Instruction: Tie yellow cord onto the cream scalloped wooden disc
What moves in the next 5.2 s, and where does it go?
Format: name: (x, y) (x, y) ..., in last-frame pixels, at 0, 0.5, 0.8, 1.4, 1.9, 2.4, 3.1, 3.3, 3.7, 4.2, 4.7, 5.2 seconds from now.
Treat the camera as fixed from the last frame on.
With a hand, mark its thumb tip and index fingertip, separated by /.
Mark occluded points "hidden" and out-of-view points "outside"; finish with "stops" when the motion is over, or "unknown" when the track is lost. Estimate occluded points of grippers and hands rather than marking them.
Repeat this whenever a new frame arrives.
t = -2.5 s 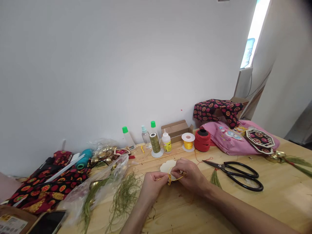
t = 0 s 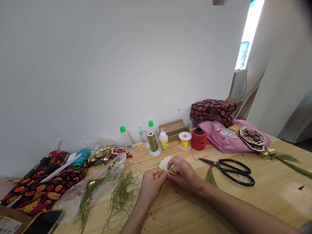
yellow cord: (169, 172) (168, 171) (169, 170) (170, 172) (173, 175) (174, 176) (173, 176) (172, 175) (166, 171) (161, 171) (163, 173) (165, 170)
left hand: (168, 171)/(170, 174) (166, 169)/(169, 169) (165, 169)/(168, 168) (167, 171)/(170, 169) (170, 174)/(175, 177) (170, 174)/(174, 176) (172, 175)/(175, 175) (172, 174)/(174, 175) (165, 171)/(166, 172) (162, 168)/(163, 168) (162, 170)/(166, 172) (166, 171)/(172, 172)
right hand: (166, 174)/(170, 179) (167, 172)/(168, 175) (169, 168)/(170, 174) (168, 171)/(163, 172) (169, 167)/(166, 168) (171, 165)/(169, 166) (171, 165)/(170, 164) (172, 164)/(171, 163) (186, 146)/(184, 150) (278, 124)/(254, 122) (168, 166)/(168, 170) (166, 172)/(159, 169)

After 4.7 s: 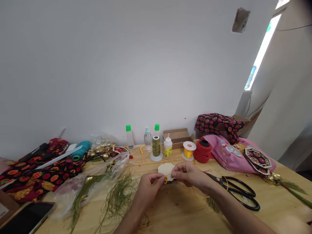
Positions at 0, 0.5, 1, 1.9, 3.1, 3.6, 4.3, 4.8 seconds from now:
yellow cord: (166, 180) (168, 177) (171, 179) (169, 177) (213, 179) (171, 182) (177, 171) (176, 177)
left hand: (166, 176)/(168, 179) (170, 178)/(175, 180) (170, 176)/(173, 180) (168, 175)/(168, 173) (168, 180)/(167, 174) (167, 178)/(167, 173) (172, 177)/(174, 175) (172, 177)/(174, 174)
right hand: (173, 173)/(172, 178) (170, 179)/(162, 174) (169, 181)/(165, 175) (172, 178)/(170, 179) (282, 163)/(265, 175) (174, 182)/(174, 187) (188, 162)/(185, 165) (189, 169)/(188, 173)

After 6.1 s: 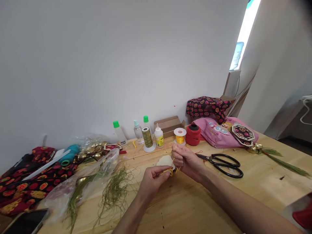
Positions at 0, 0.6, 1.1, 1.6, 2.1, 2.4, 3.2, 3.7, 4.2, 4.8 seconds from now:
cream scalloped wooden disc: (166, 164) (167, 166) (167, 167) (168, 166) (165, 165) (166, 164) (165, 166) (167, 171) stops
left hand: (171, 172)/(173, 166) (174, 175)/(176, 173) (173, 173)/(175, 179) (174, 173)/(178, 180) (171, 169)/(174, 180) (168, 168)/(171, 164) (172, 174)/(176, 176) (169, 172)/(173, 172) (170, 175)/(171, 173) (171, 173)/(169, 175)
right hand: (176, 147)/(177, 152) (175, 147)/(177, 151) (175, 148)/(177, 151) (176, 145)/(177, 148) (176, 154)/(178, 158) (178, 146)/(180, 149) (173, 147)/(175, 150) (166, 154)/(165, 156) (172, 148)/(170, 150) (172, 149)/(168, 151)

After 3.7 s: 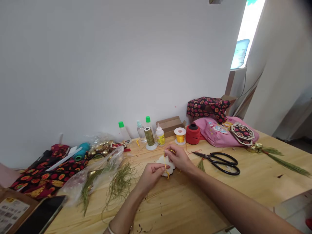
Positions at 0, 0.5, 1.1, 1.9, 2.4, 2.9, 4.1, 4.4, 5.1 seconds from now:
yellow cord: (166, 168) (169, 163) (167, 166) (166, 166) (166, 162) (168, 161) (158, 158) (160, 165) (159, 167)
cream scalloped wooden disc: (165, 166) (166, 164) (165, 164) (162, 166) (160, 163) (161, 164) (156, 157) stops
left hand: (167, 167)/(171, 167) (168, 169)/(170, 168) (169, 168)/(168, 170) (165, 168)/(167, 171) (166, 173)/(169, 177) (164, 171)/(167, 176) (161, 163)/(164, 169) (159, 161)/(158, 169) (158, 162)/(158, 155)
right hand: (165, 150)/(164, 153) (171, 146)/(169, 147) (170, 147)/(168, 148) (170, 147)/(169, 151) (167, 150)/(166, 153) (172, 148)/(171, 150) (162, 167)/(154, 157) (164, 165)/(158, 165) (159, 163)/(160, 172)

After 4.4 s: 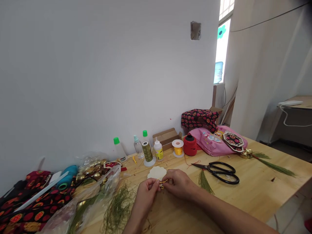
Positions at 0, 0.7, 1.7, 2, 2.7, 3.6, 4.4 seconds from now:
yellow cord: (162, 183) (163, 186) (165, 183) (167, 182) (173, 172) (167, 177) (167, 178)
left hand: (162, 179)/(161, 188) (161, 180)/(160, 172) (164, 183)/(167, 182) (164, 182)/(166, 186) (166, 182)/(167, 183) (166, 178)/(168, 175) (166, 176)/(169, 176)
right hand: (167, 183)/(161, 184) (162, 181)/(164, 191) (169, 182)/(168, 178) (169, 184)/(167, 187) (176, 161)/(174, 167) (170, 175)/(170, 176) (170, 173)/(174, 178)

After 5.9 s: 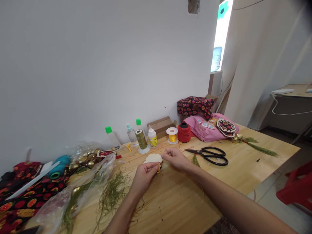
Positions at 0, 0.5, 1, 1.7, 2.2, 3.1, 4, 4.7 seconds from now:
left hand: (160, 166)/(164, 163) (160, 166)/(161, 167) (161, 166)/(162, 165) (163, 169)/(165, 169) (163, 167)/(165, 167) (161, 168)/(162, 167) (158, 166)/(160, 164) (159, 164)/(164, 170)
right hand: (162, 155)/(167, 158) (161, 158)/(166, 160) (163, 156)/(169, 159) (160, 158)/(167, 162) (161, 159)/(167, 163) (161, 156)/(168, 160) (162, 154)/(168, 161) (158, 167)/(153, 163)

